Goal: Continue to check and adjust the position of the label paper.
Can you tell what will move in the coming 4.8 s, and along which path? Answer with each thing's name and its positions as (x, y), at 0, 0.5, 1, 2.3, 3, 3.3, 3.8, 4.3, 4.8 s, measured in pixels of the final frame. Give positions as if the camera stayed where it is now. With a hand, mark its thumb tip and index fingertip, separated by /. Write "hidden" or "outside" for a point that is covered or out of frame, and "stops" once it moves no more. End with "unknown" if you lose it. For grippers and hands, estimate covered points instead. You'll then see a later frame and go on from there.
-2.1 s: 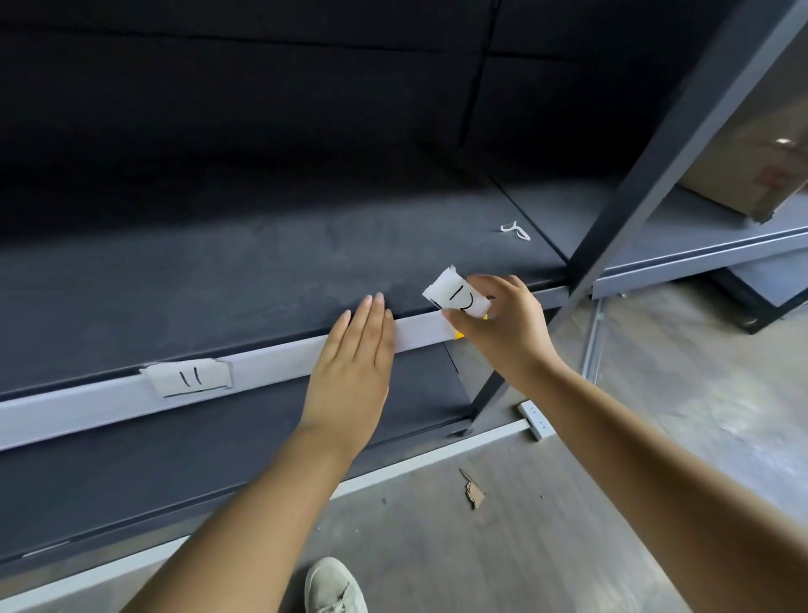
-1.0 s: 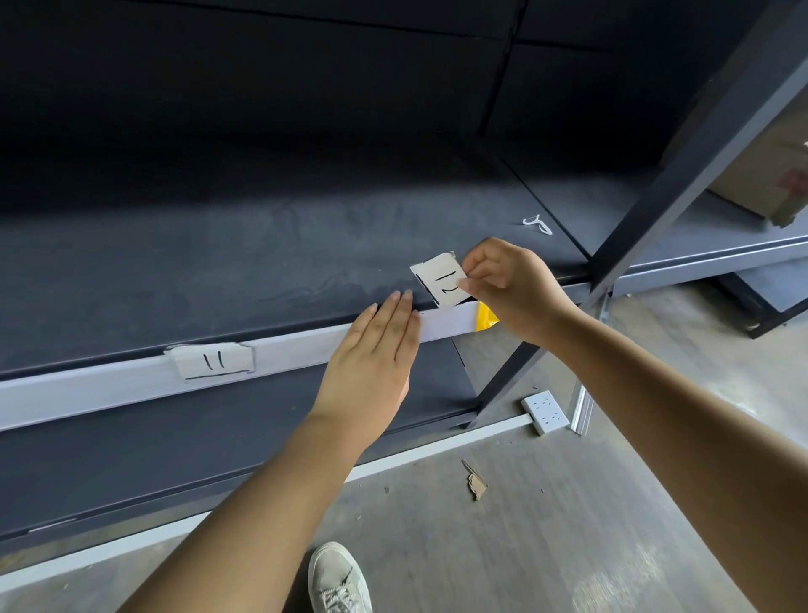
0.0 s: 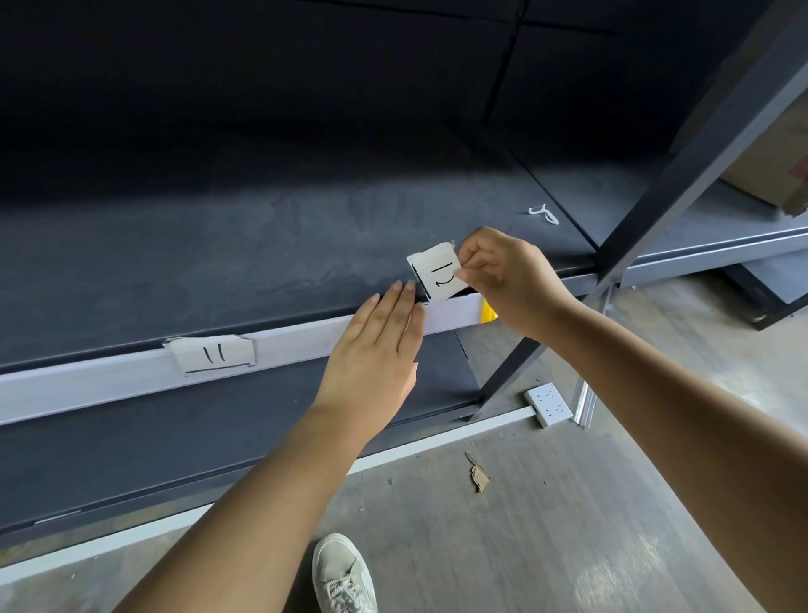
white paper label marked 12: (438, 272) (441, 272) (454, 297) (463, 308) (459, 308) (437, 316) stops
left hand: (403, 364)/(406, 299) (404, 364)/(399, 306) (402, 366)/(398, 302) (409, 327)/(442, 283) (411, 350)/(435, 313) (318, 382)/(355, 322) (150, 401)/(176, 339) (147, 390)/(178, 347) (135, 357)/(170, 372)
right hand: (457, 267)/(455, 263) (463, 267)/(458, 263) (472, 279)/(465, 281) (477, 348)/(473, 296) (480, 354)/(471, 316) (459, 368)/(456, 306) (263, 396)/(251, 323) (285, 391)/(254, 341) (268, 344)/(245, 362)

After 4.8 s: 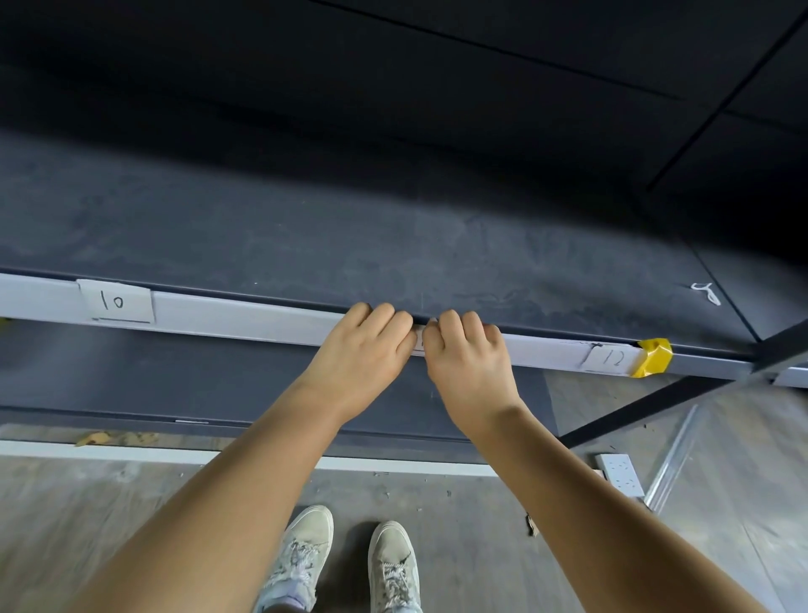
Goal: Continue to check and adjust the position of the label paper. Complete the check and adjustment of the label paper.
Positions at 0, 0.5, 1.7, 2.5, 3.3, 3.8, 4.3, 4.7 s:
left hand: (380, 322)/(392, 340) (344, 372)/(383, 340) (73, 373)/(84, 300) (79, 353)/(89, 322) (62, 369)/(74, 330) (84, 396)/(87, 310) outside unknown
right hand: (466, 341)/(443, 349) (459, 395)/(441, 356) (186, 382)/(161, 304) (184, 346)/(156, 311) (189, 352)/(160, 319) (165, 384)/(155, 331) outside unknown

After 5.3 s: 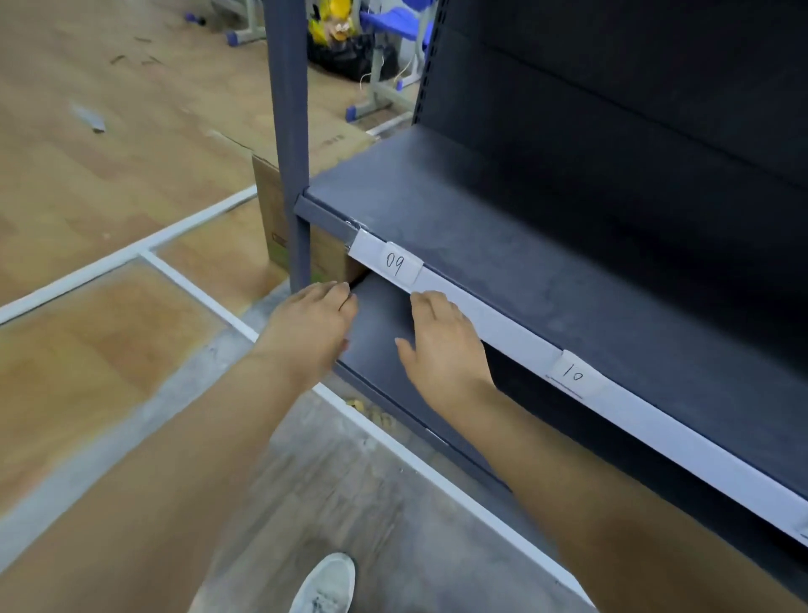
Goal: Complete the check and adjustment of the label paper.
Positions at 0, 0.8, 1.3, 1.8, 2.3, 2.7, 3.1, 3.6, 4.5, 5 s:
left hand: (330, 366)/(338, 311) (361, 285)/(378, 253) (354, 291)/(371, 262) (348, 293)/(367, 268) (384, 307)/(398, 263) (626, 322)/(655, 266) unknown
right hand: (400, 329)/(413, 283) (418, 307)/(421, 274) (411, 314)/(418, 285) (412, 309)/(419, 280) (445, 336)/(457, 291) outside unknown

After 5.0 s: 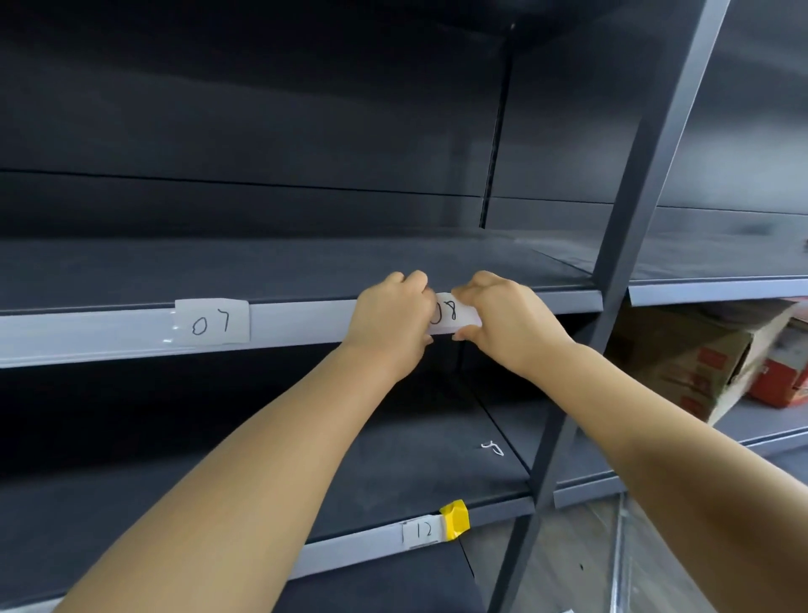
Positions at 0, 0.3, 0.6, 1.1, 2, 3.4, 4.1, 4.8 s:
left hand: (436, 318)/(431, 288) (432, 318)/(429, 292) (383, 335)/(380, 291) (156, 408)/(150, 328) (198, 337)/(193, 304) outside outside outside
right hand: (455, 327)/(454, 301) (452, 325)/(450, 290) (437, 317)/(431, 279) (231, 337)/(228, 284) (227, 342)/(228, 307) outside outside outside

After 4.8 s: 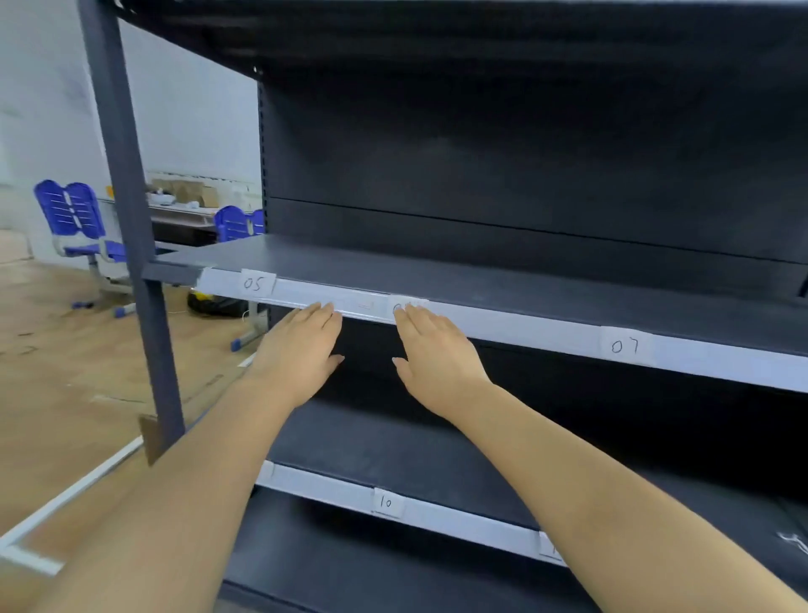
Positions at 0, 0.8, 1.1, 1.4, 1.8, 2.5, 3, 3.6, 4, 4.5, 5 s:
left hand: (350, 344)/(344, 299) (235, 336)/(233, 301) (242, 316)/(243, 271) (225, 339)/(239, 295) (222, 332)/(236, 289) (219, 328)/(227, 298) (238, 262)/(243, 250) (164, 59)/(160, 16) outside outside (238, 6)/outside
right hand: (392, 348)/(394, 297) (278, 344)/(281, 301) (276, 361)/(273, 308) (280, 350)/(275, 308) (272, 350)/(276, 306) (271, 337)/(271, 304) (269, 252)/(270, 244) (220, 40)/(208, 1) outside outside outside

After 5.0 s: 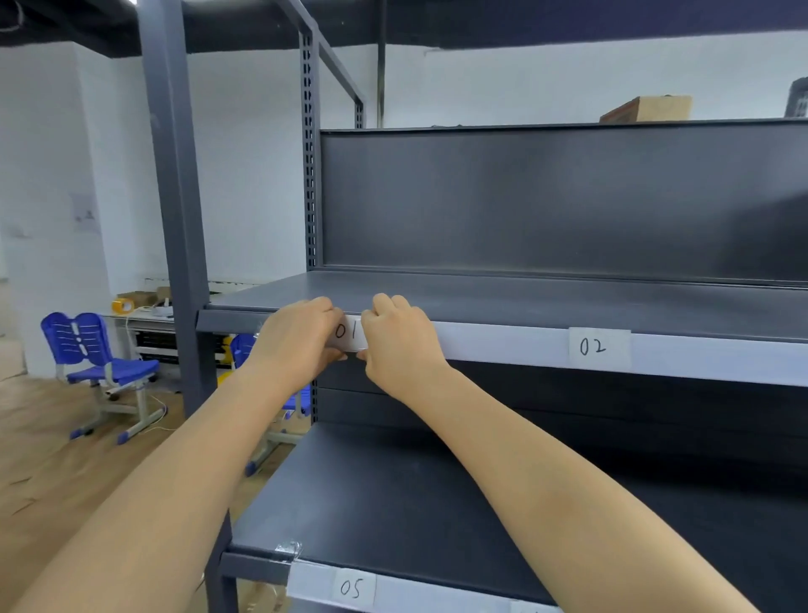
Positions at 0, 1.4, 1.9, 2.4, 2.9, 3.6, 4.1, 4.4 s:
left hand: (348, 345)/(340, 318) (570, 376)/(566, 345) (653, 408)/(650, 342) outside outside outside outside outside
right hand: (361, 341)/(366, 321) (606, 364)/(612, 331) (712, 380)/(709, 321) outside outside outside outside outside

